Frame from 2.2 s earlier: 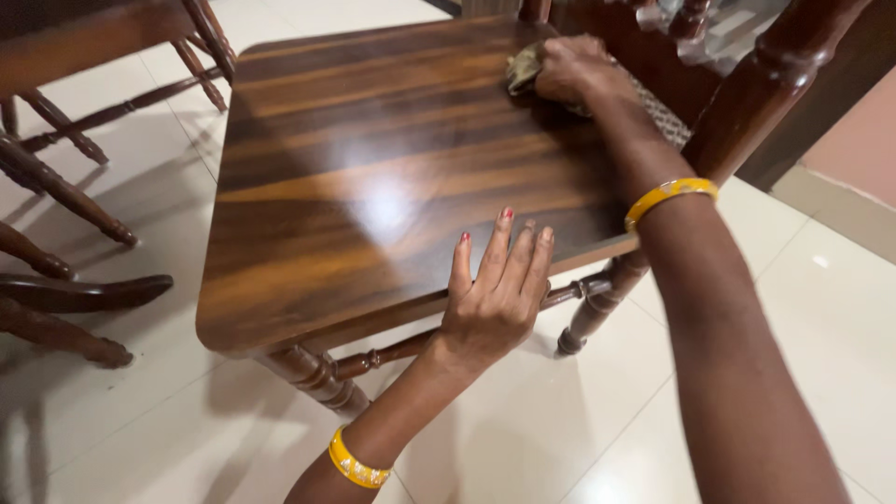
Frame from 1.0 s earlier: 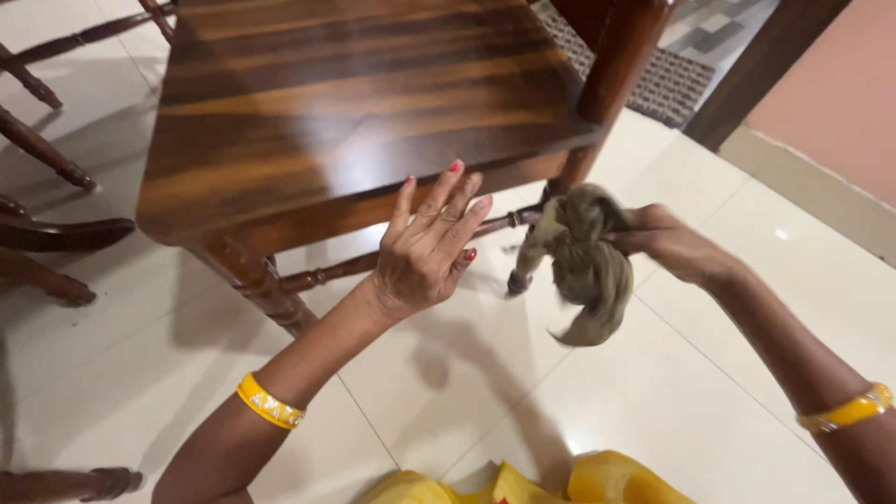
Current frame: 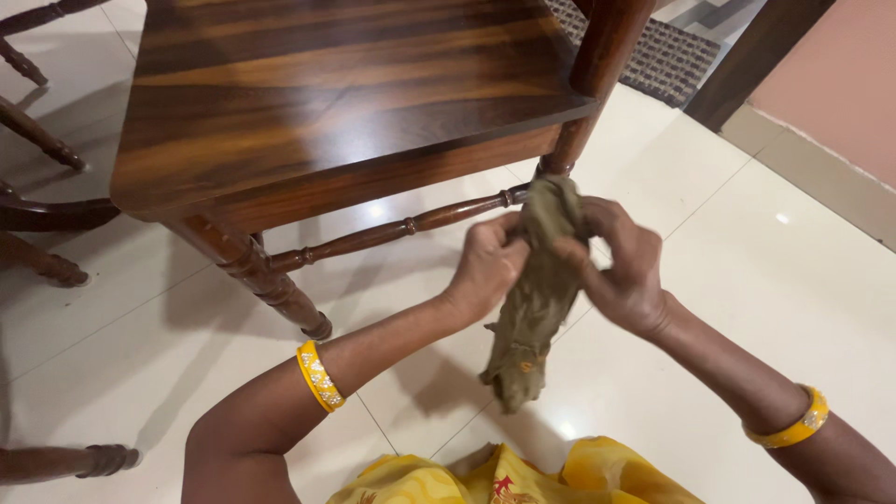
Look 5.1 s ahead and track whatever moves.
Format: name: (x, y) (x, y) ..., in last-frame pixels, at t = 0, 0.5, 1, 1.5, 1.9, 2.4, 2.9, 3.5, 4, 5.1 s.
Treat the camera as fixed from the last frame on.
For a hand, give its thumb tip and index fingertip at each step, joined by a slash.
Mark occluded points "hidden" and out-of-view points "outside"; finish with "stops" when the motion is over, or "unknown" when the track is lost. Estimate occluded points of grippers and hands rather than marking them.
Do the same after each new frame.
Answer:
olive green cloth: (539, 287) (488, 196) (515, 155) (424, 70) (296, 112) (340, 239) (511, 198) hidden (261, 194) (177, 231)
left hand: (535, 241)/(550, 228) (496, 209)/(498, 151) (388, 180)/(369, 119) (396, 183)/(352, 106) (371, 184)/(291, 85) (351, 232)/(305, 102) (414, 175)/(409, 121) (375, 193)/(376, 142) (98, 110)/(84, 44) (409, 205)/(373, 105)
right hand: (548, 248)/(574, 210) (553, 133)/(551, 91) (529, 63)/(532, 51) (471, 36)/(457, 21) (372, 111)/(332, 84) (370, 242)/(333, 213) (587, 190)/(560, 154) (430, 141)/(396, 100) (221, 251)/(185, 226) (364, 260)/(329, 232)

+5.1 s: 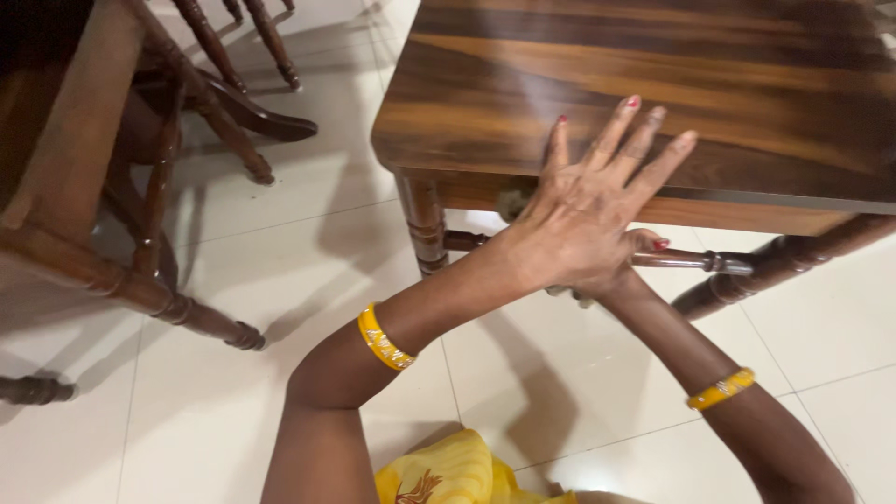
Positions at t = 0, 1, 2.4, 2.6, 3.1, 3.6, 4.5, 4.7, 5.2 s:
olive green cloth: (515, 203) (659, 418) (699, 459) stops
wooden dining chair: (644, 77) (644, 77) (627, 76) (584, 73) (513, 68) (498, 52) (492, 45) (478, 33) (450, 149)
left hand: (655, 244)/(688, 133) (606, 316)/(625, 293) (466, 200)/(480, 208) (420, 182)/(435, 186) (373, 146)/(365, 149) (433, 164)/(404, 140) (365, 96)/(356, 81) (328, 73)/(332, 65) (291, 119)/(257, 89)
right hand: (547, 265)/(532, 225) (632, 360)/(624, 336) (687, 260)/(674, 260) (618, 265)/(618, 263) (502, 273)/(496, 260) (690, 229)/(659, 214) (521, 179)/(495, 175) (481, 172)/(455, 179) (546, 284)/(553, 278)

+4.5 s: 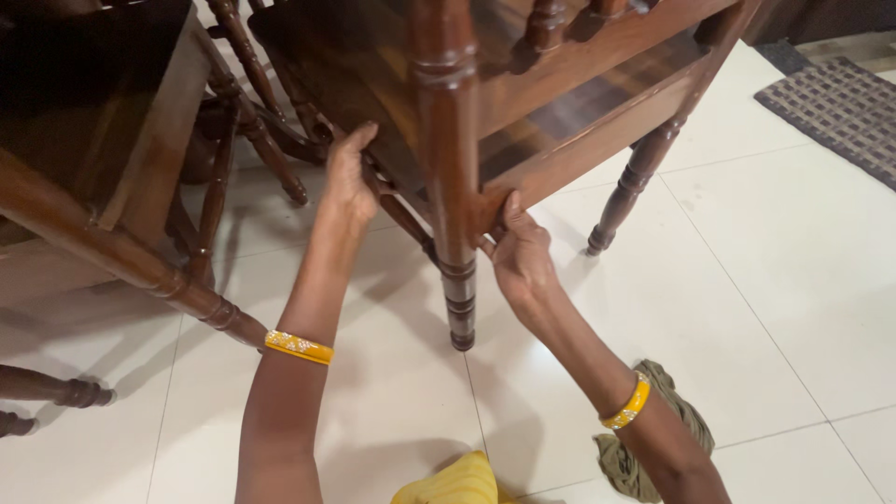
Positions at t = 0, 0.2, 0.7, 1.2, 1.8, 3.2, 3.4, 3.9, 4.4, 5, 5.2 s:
olive green cloth: (672, 420) (672, 420) (672, 420) (643, 428) (528, 335) (528, 335) (528, 335) (528, 335) (528, 335) (507, 332) (473, 343)
wooden dining chair: (483, 77) (471, 68) (453, 173) (453, 173) (453, 173) (510, 38) (508, 32) (541, 14) (508, 148) stops
left hand: (373, 129)/(366, 117) (341, 112)/(345, 105) (308, 153)/(278, 129) (545, 255)/(564, 213) (469, 222)/(433, 171) (457, 163)/(363, 135) (448, 161)/(351, 129) (401, 137)/(304, 101) (586, 158)/(610, 118) (474, 321)/(459, 318) (435, 335)/(421, 328)
right hand: (518, 195)/(494, 193) (480, 190)/(458, 199) (556, 299)/(563, 294) (651, 405)/(655, 400) (649, 154)/(602, 171) (669, 123)/(621, 105) (667, 127)/(616, 112) (659, 139)/(613, 121) (525, 266)/(527, 270) (512, 343)/(515, 334) (493, 309)/(492, 312)

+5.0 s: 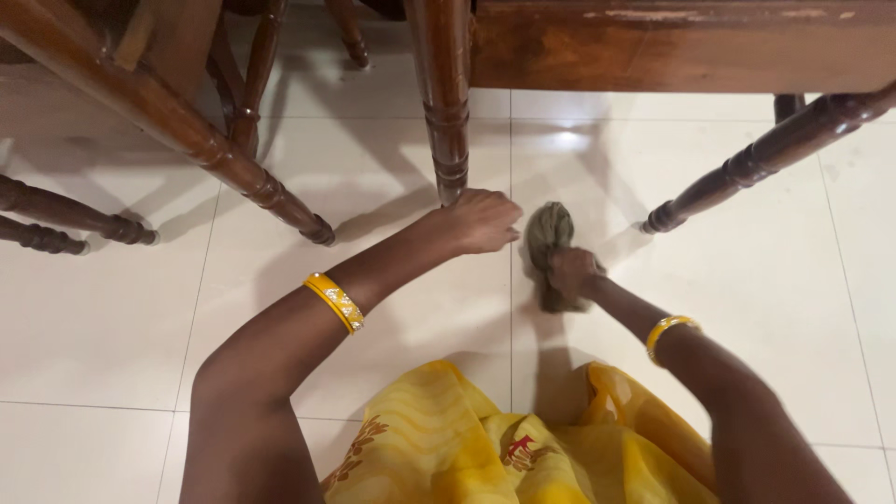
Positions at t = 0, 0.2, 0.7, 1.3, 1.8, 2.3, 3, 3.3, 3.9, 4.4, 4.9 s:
olive green cloth: (552, 255) (516, 253) (445, 279) (391, 240) (345, 286) (389, 218) (465, 254) (495, 235) (381, 239) (380, 176) (379, 239)
left hand: (517, 237)/(502, 230) (472, 242)/(459, 232) (480, 197)/(474, 179) (410, 159)/(412, 161) (393, 190)/(399, 161) (373, 154)/(383, 149) (462, 202)/(454, 153) (528, 464)/(578, 390) (503, 339)/(512, 329) (395, 264)/(398, 262) (80, 99)/(134, 100)
right hand: (549, 271)/(555, 262) (539, 231)/(538, 234) (494, 227)/(478, 235) (469, 177)/(457, 186) (437, 144)/(431, 166) (460, 129)/(464, 145) (480, 170)/(475, 168) (508, 161)/(501, 148) (401, 162)/(393, 155) (376, 115)/(390, 103) (336, 42)/(319, 67)

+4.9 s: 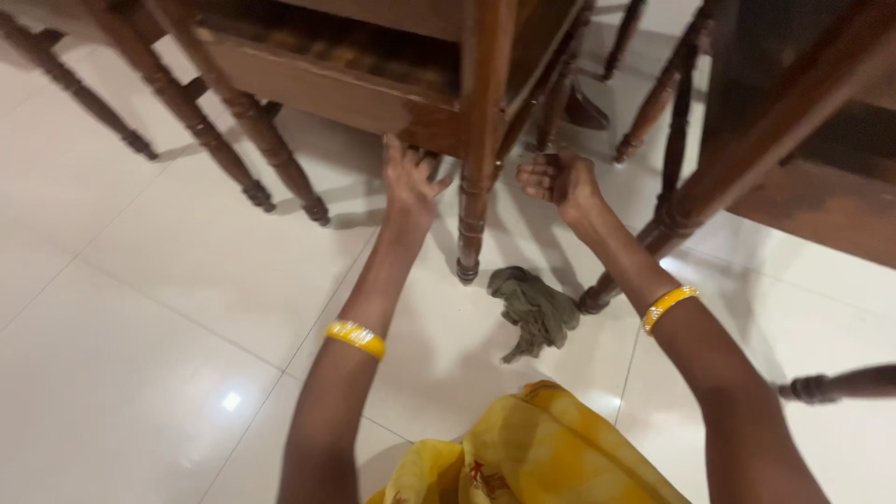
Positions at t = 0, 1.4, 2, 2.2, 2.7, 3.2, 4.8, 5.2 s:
olive green cloth: (535, 311) (535, 311) (535, 311) (535, 311) (535, 311) (535, 311) (535, 311) (541, 329)
wooden dining chair: (378, 49) (458, 15) (407, 100) (377, 120) (325, 151) (316, 190) (209, 234) (209, 234)
left hand: (384, 133)/(397, 139) (303, 160)/(357, 143) (179, 252)/(268, 234) (134, 284)/(227, 259) (1, 311)/(63, 265) (41, 355)/outside (346, 353)/(350, 333) (453, 431)/(481, 405)
right hand: (562, 147)/(536, 159) (543, 126)/(499, 142) (460, 230)/(407, 246) (420, 270)/(369, 289) (334, 325)/(324, 343) (467, 212)/(416, 232) (443, 412)/(456, 394) (559, 332)/(569, 325)

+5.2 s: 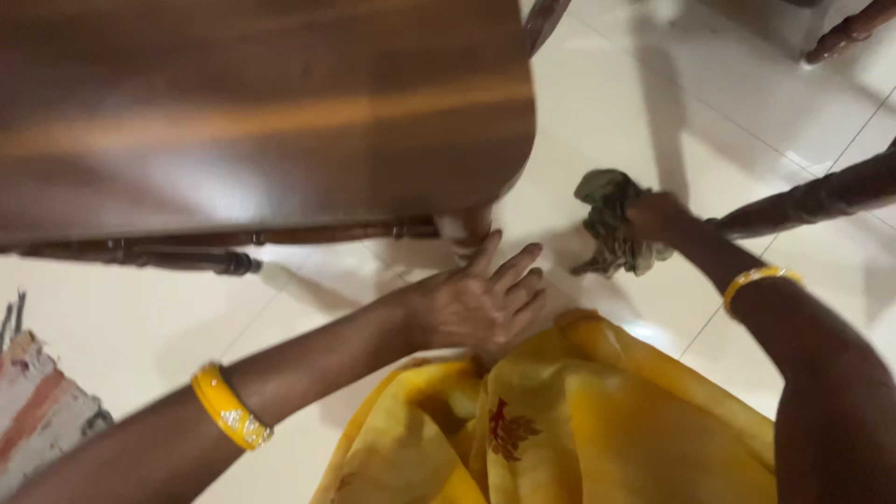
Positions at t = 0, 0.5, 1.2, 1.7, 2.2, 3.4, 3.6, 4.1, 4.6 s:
olive green cloth: (616, 221) (574, 169) (470, 9) outside (473, 22) (563, 102) (559, 51) (594, 80) (623, 104)
wooden dining chair: (238, 84) (238, 84) (238, 84) (238, 84) (238, 84) (238, 84) (238, 84) outside outside
left hand: (499, 296)/(538, 280) (571, 352)/(605, 287) (465, 12)/outside (464, 22)/outside (463, 28)/outside (526, 154)/(509, 31) (507, 199)/(494, 84) (519, 79)/(509, 21) (507, 144)/(537, 110)
right hand: (632, 231)/(646, 226) (583, 187)/(579, 177) (438, 42)/outside outside (439, 64)/(443, 9) (498, 140)/(495, 131) (487, 98)/(486, 93) (490, 43)/(481, 22) (612, 105)/(610, 79)

